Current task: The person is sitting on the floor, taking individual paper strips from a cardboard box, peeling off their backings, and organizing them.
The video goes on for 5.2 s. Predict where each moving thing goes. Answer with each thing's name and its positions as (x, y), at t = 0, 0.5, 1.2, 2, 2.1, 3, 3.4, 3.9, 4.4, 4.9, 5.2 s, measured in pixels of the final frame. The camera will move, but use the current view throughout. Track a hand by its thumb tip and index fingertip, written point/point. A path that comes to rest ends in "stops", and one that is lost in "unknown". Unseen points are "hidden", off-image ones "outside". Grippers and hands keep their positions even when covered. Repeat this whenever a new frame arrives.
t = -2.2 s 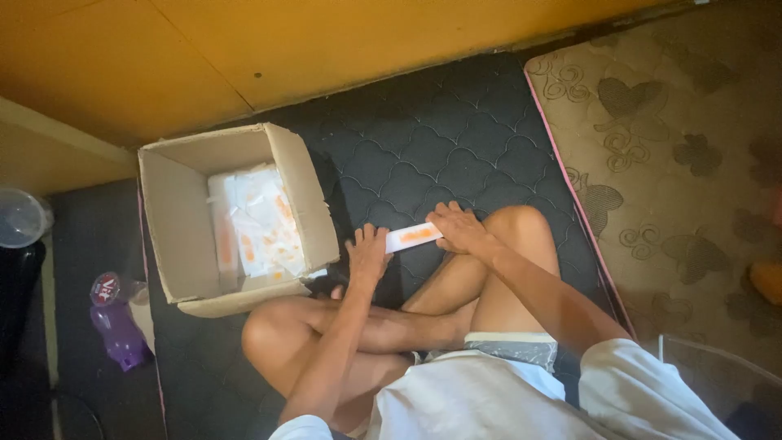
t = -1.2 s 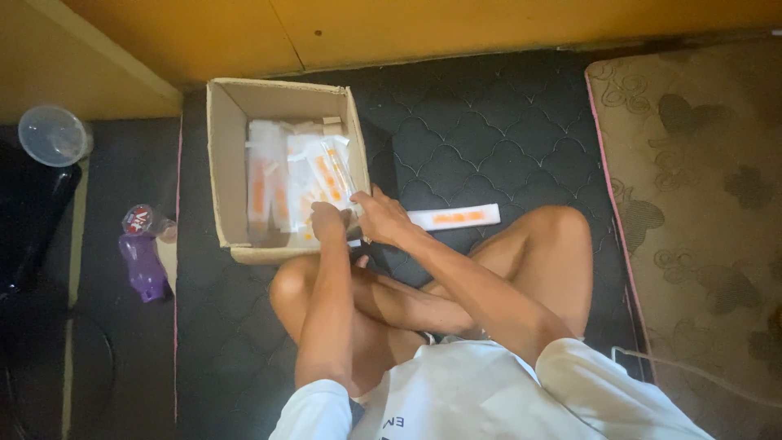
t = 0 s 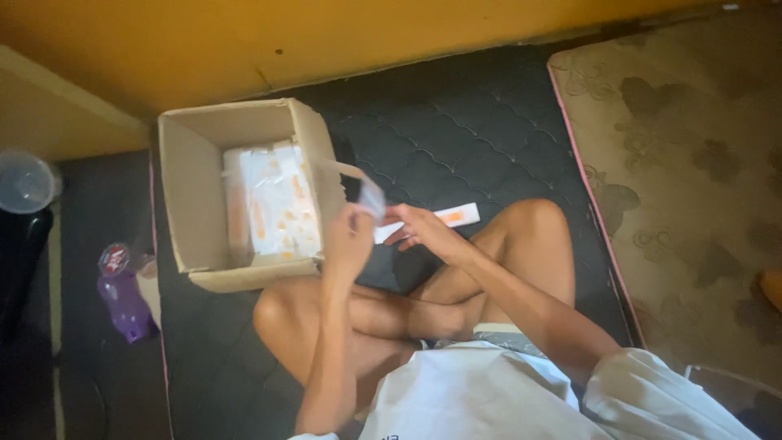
translucent strip with orange print: (360, 183) (437, 194) (433, 202) (431, 223) (429, 226) (432, 211) (451, 213) (428, 211) (429, 212) (424, 219) (407, 245)
left hand: (363, 216)/(371, 219) (390, 211)/(388, 209) (392, 222)/(392, 203) (415, 226)/(412, 223) (419, 223)/(422, 222) (381, 216)/(388, 219) (412, 213)/(417, 216) (375, 215)/(384, 219) (379, 217)/(386, 219) (391, 228)/(391, 228) (435, 220)/(433, 233)
right hand: (401, 205)/(382, 210) (455, 188)/(451, 188) (496, 175)/(480, 171) (454, 208)/(450, 203) (449, 212)/(444, 208) (485, 190)/(480, 184) (421, 214)/(413, 222) (470, 195)/(461, 202) (479, 196)/(467, 198) (472, 195)/(461, 198) (445, 204)/(431, 209)

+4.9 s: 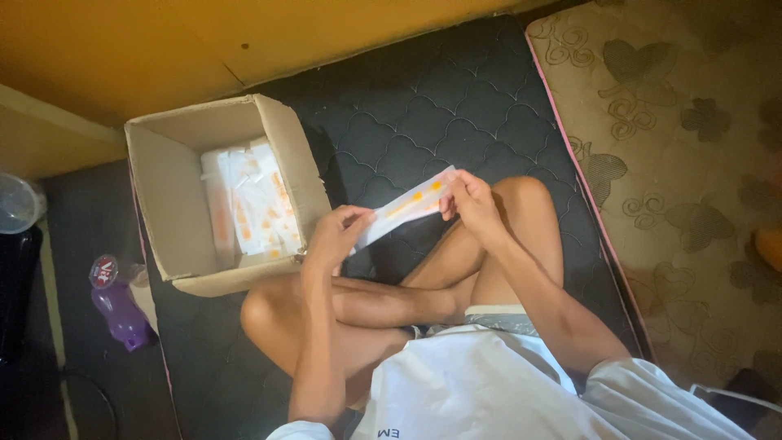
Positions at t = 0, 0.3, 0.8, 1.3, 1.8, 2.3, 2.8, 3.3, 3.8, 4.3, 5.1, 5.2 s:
translucent strip with orange print: (404, 207) (387, 235) (412, 200) (419, 210) (391, 206) (370, 211) (406, 212) (428, 195) (401, 187) (412, 207) (414, 189) (415, 187)
left hand: (370, 218)/(371, 218) (413, 207)/(413, 220) (382, 226)/(389, 229) (392, 219)/(397, 215) (341, 193)/(358, 198) (405, 205)/(409, 192) (348, 212)/(356, 206) (386, 199)/(394, 189) (345, 213)/(351, 209) (427, 178)/(421, 175) (406, 196)/(410, 195) (388, 201)/(391, 200)
right hand: (452, 178)/(441, 181) (424, 189)/(410, 196) (455, 165)/(447, 169) (417, 196)/(412, 205) (421, 219)/(420, 213) (420, 207)/(416, 206) (450, 205)/(447, 201) (391, 199)/(393, 209) (449, 161)/(449, 164) (430, 183)/(422, 186) (460, 165)/(449, 166) (470, 157)/(459, 157)

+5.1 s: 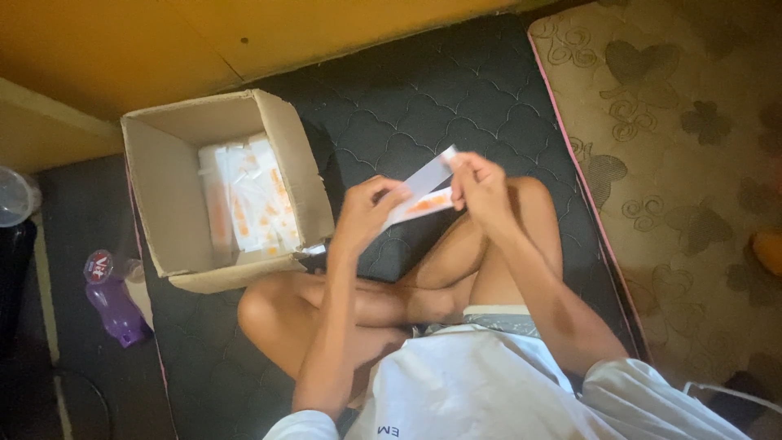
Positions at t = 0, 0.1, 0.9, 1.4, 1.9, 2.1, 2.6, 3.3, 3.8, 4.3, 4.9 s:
translucent strip with orange print: (413, 187) (414, 184) (414, 171) (409, 164) (396, 205) (392, 191) (408, 189) (397, 175) (410, 189) (394, 188) (376, 177)
left hand: (405, 194)/(409, 192) (387, 199)/(389, 198) (380, 210)/(375, 209) (400, 208)/(388, 176) (388, 188)/(383, 197) (387, 182)/(383, 189) (361, 204)/(360, 207) (341, 191)/(346, 194) (362, 197)/(366, 198) (335, 199)/(340, 202) (420, 200)/(421, 205)
right hand: (459, 163)/(448, 164) (469, 155)/(458, 155) (456, 150)/(460, 154) (422, 170)/(407, 172) (429, 202)/(423, 189) (433, 176)/(434, 159) (466, 161)/(470, 137) (461, 154)/(457, 138) (432, 170)/(418, 196) (458, 166)/(442, 161) (423, 175)/(419, 171)

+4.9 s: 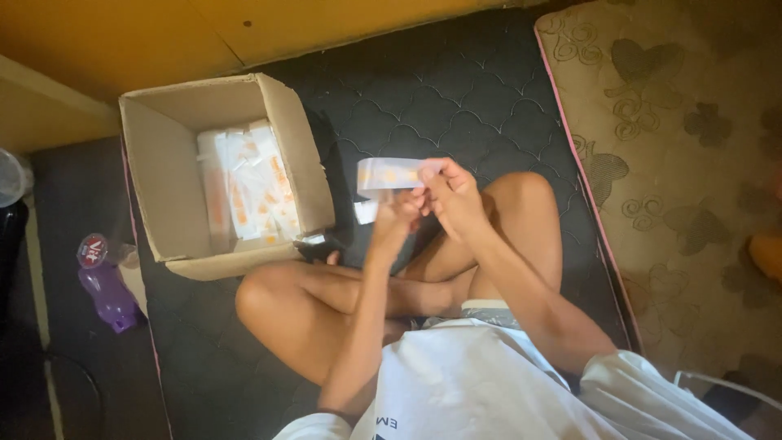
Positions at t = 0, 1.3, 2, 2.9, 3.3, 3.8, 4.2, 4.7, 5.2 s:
translucent strip with orange print: (379, 172) (405, 174) (408, 173) (422, 213) (412, 207) (366, 185) (389, 184) (411, 197) (403, 199)
left hand: (422, 196)/(423, 202) (349, 189)/(362, 177) (359, 199)/(368, 188) (398, 180)/(408, 171) (396, 177)/(397, 173) (300, 164)/(302, 166) (368, 177)/(347, 156) (409, 195)/(412, 192) (413, 201)/(413, 199)
right hand: (426, 171)/(422, 167) (441, 173)/(439, 176) (448, 152)/(451, 158) (421, 172)/(415, 178) (416, 176)/(409, 179) (422, 207)/(416, 199) (437, 183)/(436, 149) (434, 185)/(423, 166) (419, 192)/(411, 187)

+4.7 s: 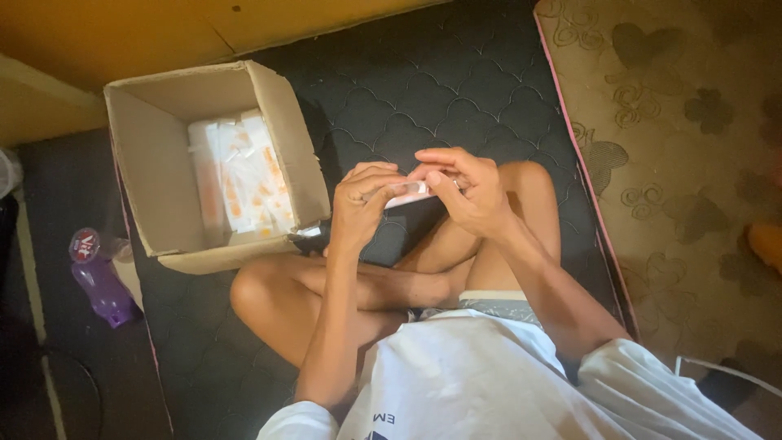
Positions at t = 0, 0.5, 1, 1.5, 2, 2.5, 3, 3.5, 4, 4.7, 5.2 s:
stack of white paper strips with orange print: (403, 196) (403, 196) (403, 196) (403, 196) (403, 196) (403, 196) (403, 196) (403, 196) (416, 172) (406, 177) (404, 183)
translucent strip with orange print: (406, 188) (397, 191) (414, 166) (410, 169) (418, 147) (388, 208) (402, 185) (413, 177) (413, 179) hidden hidden
left hand: (404, 186)/(406, 183) (408, 192)/(408, 190) (355, 178)/(361, 178) (351, 184)/(356, 184) (363, 187)/(370, 184) (403, 182)/(401, 169) (383, 201)/(369, 171) (396, 192)/(391, 175) (394, 204)/(386, 171) (389, 193)/(384, 175) (379, 204)/(376, 185)
right hand: (429, 175)/(417, 156) (414, 183)/(405, 178) (466, 141)/(460, 145) (437, 158)/(429, 176) (407, 177)/(408, 171) (409, 207)/(398, 210) (436, 173)/(426, 166) (443, 168)/(439, 165) (430, 194)/(424, 163) (430, 186)/(428, 165) (435, 181)/(428, 173)

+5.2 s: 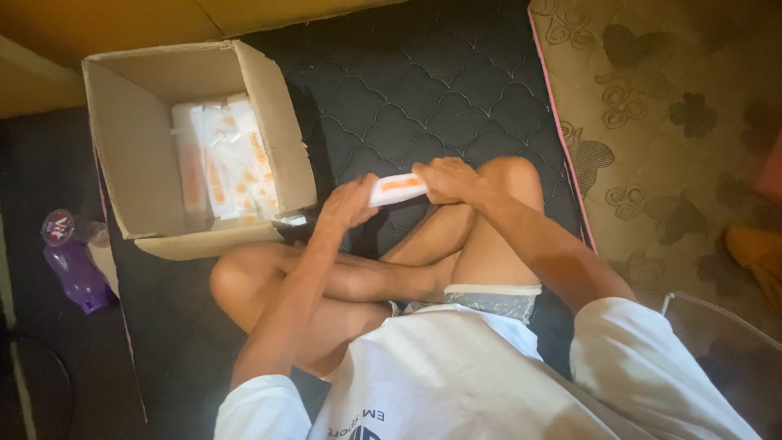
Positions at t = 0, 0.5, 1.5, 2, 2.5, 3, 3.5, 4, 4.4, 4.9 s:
left hand: (373, 207)/(371, 188) (385, 198)/(378, 165) (480, 176)/(485, 148) (603, 170)/(622, 162) (633, 185)/(640, 156) (572, 146)/(553, 126) (378, 147)/(371, 127) (318, 159)/(327, 144) (254, 174)/(242, 171) (279, 187)/(269, 196)
right hand: (429, 186)/(423, 177) (430, 190)/(425, 166) (508, 155)/(529, 131) (659, 172)/(649, 151) (641, 171)/(637, 149) (544, 147)/(527, 118) (458, 158)/(447, 138) (403, 158)/(392, 146) (263, 190)/(257, 148) (286, 194)/(268, 148)

